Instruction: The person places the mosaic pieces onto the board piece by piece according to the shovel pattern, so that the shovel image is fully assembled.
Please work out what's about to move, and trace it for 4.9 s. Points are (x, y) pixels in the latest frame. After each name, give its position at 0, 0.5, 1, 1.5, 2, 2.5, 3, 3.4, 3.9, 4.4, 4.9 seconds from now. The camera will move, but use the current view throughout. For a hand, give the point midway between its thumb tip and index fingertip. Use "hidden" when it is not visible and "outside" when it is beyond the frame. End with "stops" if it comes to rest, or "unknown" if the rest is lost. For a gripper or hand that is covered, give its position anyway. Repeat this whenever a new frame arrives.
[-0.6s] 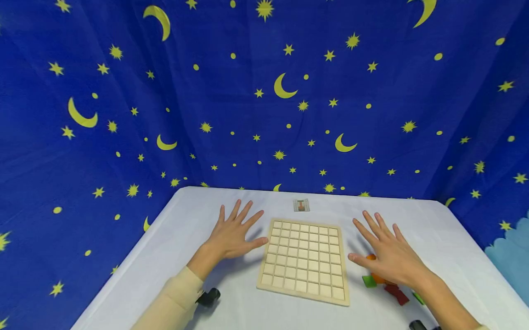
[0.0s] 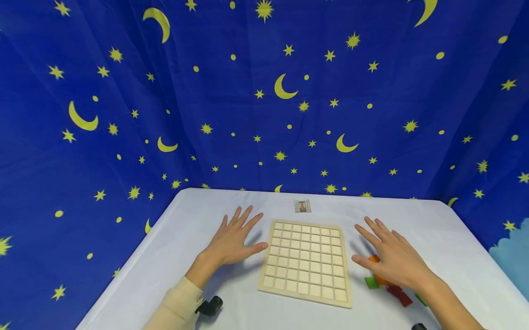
green square tile: hidden hidden hidden (400, 264) (399, 263) (401, 260) (398, 258) (387, 255) (374, 251) (366, 249) (359, 246)
left hand: (262, 228) (269, 244) (270, 249) (270, 250) unknown
right hand: (354, 242) (373, 251) (379, 260) (395, 261) (394, 263) (396, 262) (393, 259) (382, 257) (369, 253) (362, 250) (355, 247)

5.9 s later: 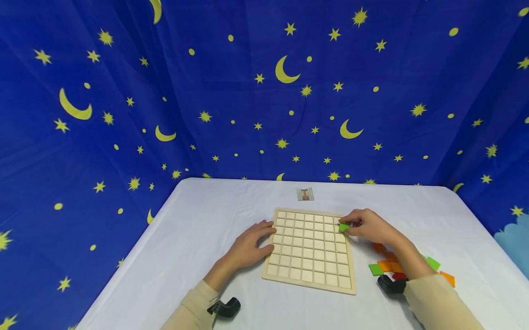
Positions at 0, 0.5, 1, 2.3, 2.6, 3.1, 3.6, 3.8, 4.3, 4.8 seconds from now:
green square tile: (344, 227) (333, 225) (325, 223) (311, 220) (307, 219) (303, 217) stops
right hand: (340, 228) (330, 225) (322, 222) (307, 220) (304, 219) (300, 215) (297, 215) (298, 216) (303, 214) (313, 216)

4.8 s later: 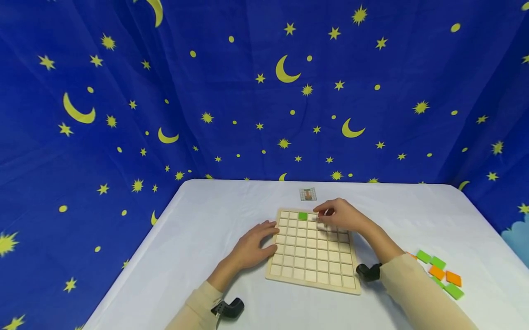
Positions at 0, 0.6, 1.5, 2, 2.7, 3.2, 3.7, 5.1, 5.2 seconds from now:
green square tile: (423, 257) (423, 257) (423, 257) (423, 257) (423, 257) (423, 257) (424, 255) (398, 243) (395, 243)
right hand: (316, 215) (332, 217) (354, 230) (370, 234) (386, 237) (399, 244) (415, 254) (393, 245) (390, 244)

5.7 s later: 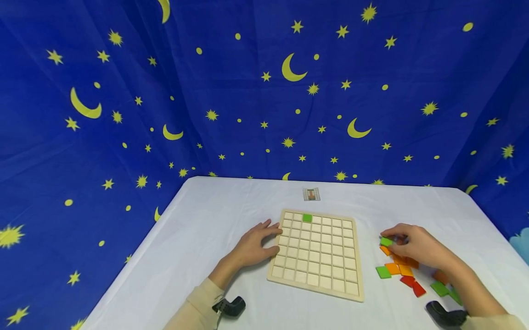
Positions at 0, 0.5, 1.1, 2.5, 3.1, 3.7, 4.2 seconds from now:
green square tile: (386, 242) (370, 236) (355, 232) (327, 225) (320, 222) stops
right hand: (381, 244) (366, 237) (351, 232) (324, 226) (318, 221) stops

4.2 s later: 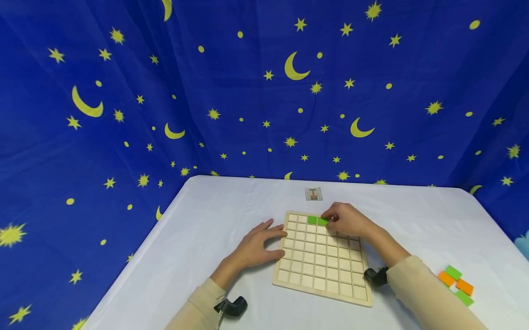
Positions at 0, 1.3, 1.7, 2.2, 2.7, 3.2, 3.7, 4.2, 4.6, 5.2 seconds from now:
green square tile: (386, 273) (386, 273) (386, 273) (386, 273) (386, 273) (384, 269) (376, 257) (363, 242) (354, 236) (343, 229)
right hand: (323, 223) (359, 228) (368, 242) (376, 263) (381, 275) (377, 272) (371, 257) (359, 243) (350, 235) (340, 230)

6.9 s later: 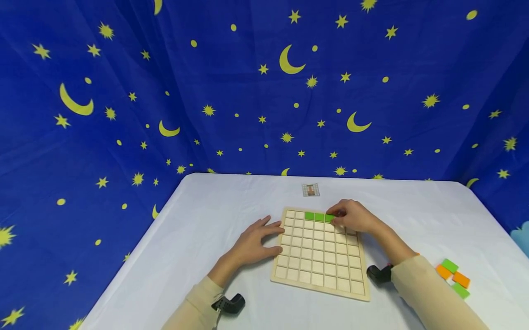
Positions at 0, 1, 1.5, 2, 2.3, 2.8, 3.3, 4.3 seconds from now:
orange square tile: hidden (387, 244) (387, 244) (387, 244) (387, 244) (388, 243) (380, 239) (339, 226)
right hand: (328, 218) (339, 214) (354, 224) (371, 239) (378, 243) (383, 244) (375, 239) (336, 227)

